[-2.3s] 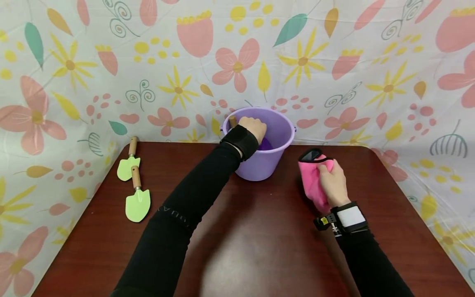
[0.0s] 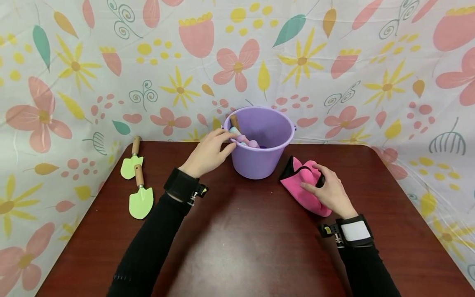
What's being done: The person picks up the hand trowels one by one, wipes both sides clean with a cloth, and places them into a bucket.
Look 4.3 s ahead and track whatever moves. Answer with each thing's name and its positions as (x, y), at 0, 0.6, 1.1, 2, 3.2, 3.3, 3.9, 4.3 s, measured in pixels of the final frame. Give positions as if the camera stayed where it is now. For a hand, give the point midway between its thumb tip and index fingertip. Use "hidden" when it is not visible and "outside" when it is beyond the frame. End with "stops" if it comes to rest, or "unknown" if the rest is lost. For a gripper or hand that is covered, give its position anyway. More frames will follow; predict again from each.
wide green trowel with wooden handle: (141, 193) (141, 193) (141, 193) (148, 193) (198, 176) (202, 176) (225, 165) (246, 162)
pink cloth with black trim: (305, 185) (304, 185) (302, 184) (300, 183) (305, 184) (306, 183) (301, 169) (283, 153)
left hand: (243, 142) (204, 163) (162, 174) (154, 183) (190, 181) (194, 182) (224, 181) (247, 177)
right hand: (315, 175) (312, 176) (310, 175) (310, 175) (314, 172) (315, 171) (308, 155) (295, 142)

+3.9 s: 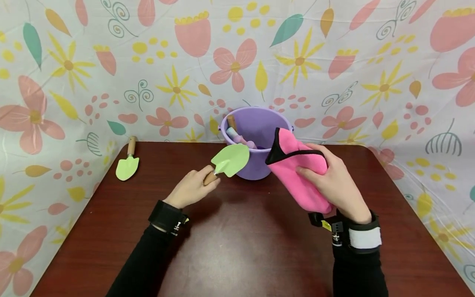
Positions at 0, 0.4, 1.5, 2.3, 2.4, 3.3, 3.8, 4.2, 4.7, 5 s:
wide green trowel with wooden handle: (222, 167) (243, 163) (252, 154) (253, 155) (252, 155) (246, 146) (252, 148) (256, 148) (262, 155) (264, 157)
pink cloth with black trim: (299, 170) (280, 154) (270, 142) (288, 138) (288, 138) (261, 141) (263, 141) (273, 141) (291, 138) (298, 138)
left hand: (221, 182) (244, 178) (254, 169) (251, 173) (250, 172) (253, 158) (260, 160) (262, 164) (263, 172) (265, 174)
right hand: (306, 156) (292, 143) (285, 136) (305, 133) (306, 132) (272, 141) (275, 141) (286, 139) (307, 134) (313, 132)

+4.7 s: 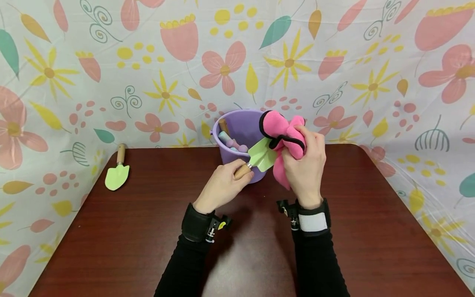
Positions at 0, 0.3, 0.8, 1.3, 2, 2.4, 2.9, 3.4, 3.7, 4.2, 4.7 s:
wide green trowel with wooden handle: (254, 160) (256, 163) (251, 159) (248, 158) (251, 158) (249, 157) (247, 153) (238, 150) (240, 149) (247, 155) (261, 165)
pink cloth with black trim: (283, 141) (290, 140) (271, 141) (248, 146) (273, 142) (283, 140) (288, 139) (253, 143) (243, 147) (268, 143) (303, 137)
left hand: (257, 176) (258, 178) (255, 174) (256, 168) (257, 172) (253, 173) (249, 169) (246, 163) (247, 161) (252, 171) (261, 181)
right hand: (299, 136) (305, 134) (285, 138) (259, 147) (287, 137) (296, 134) (300, 134) (263, 144) (253, 149) (281, 139) (318, 132)

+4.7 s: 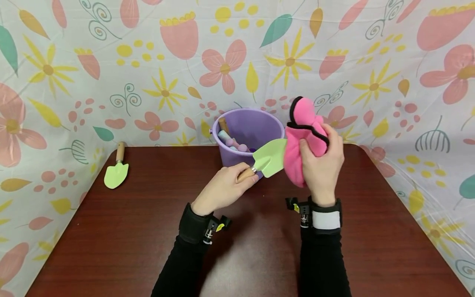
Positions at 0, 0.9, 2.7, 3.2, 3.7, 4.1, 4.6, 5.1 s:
wide green trowel with wooden handle: (260, 164) (269, 163) (262, 161) (253, 153) (250, 153) (251, 162) (245, 154) (231, 134)
pink cloth with black trim: (304, 137) (274, 145) hidden (280, 156) (298, 148) (309, 146) (321, 145) (327, 145)
left hand: (261, 181) (266, 181) (260, 176) (252, 172) (250, 172) (251, 177) (245, 168) (229, 144)
right hand: (318, 132) (301, 145) unknown

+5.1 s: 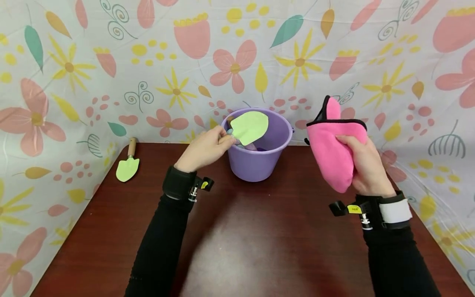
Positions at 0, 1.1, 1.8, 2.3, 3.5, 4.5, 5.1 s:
wide green trowel with wooden handle: (239, 133) (253, 142) hidden hidden (246, 138) stops
pink cloth with black trim: (335, 145) (314, 179) (295, 185) stops
left hand: (237, 142) (253, 134) (260, 138) (260, 127) (190, 140) (141, 155) (136, 162)
right hand: (345, 132) (322, 164) (303, 176) (304, 175) (307, 177) (300, 180) (300, 181)

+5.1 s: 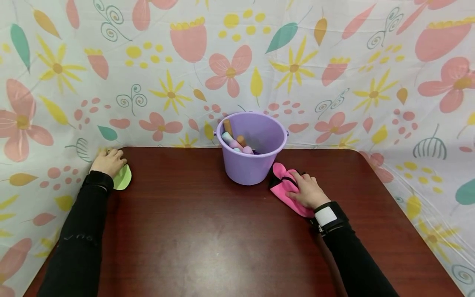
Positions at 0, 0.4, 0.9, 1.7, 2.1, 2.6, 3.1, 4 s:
small green trowel with wooden handle: (119, 168) (128, 167) (146, 162) (200, 161) (221, 165) (241, 151) (247, 155) (262, 157)
pink cloth with black trim: (290, 190) (294, 191) (302, 187) (295, 175) (285, 164) (268, 153) (264, 147) (288, 142)
left hand: (127, 166) (129, 163) (147, 160) (196, 164) (217, 169) (239, 156) (254, 155) (263, 164)
right hand: (295, 183) (300, 183) (310, 177) (304, 166) (297, 156) (281, 147) (274, 148) (301, 140)

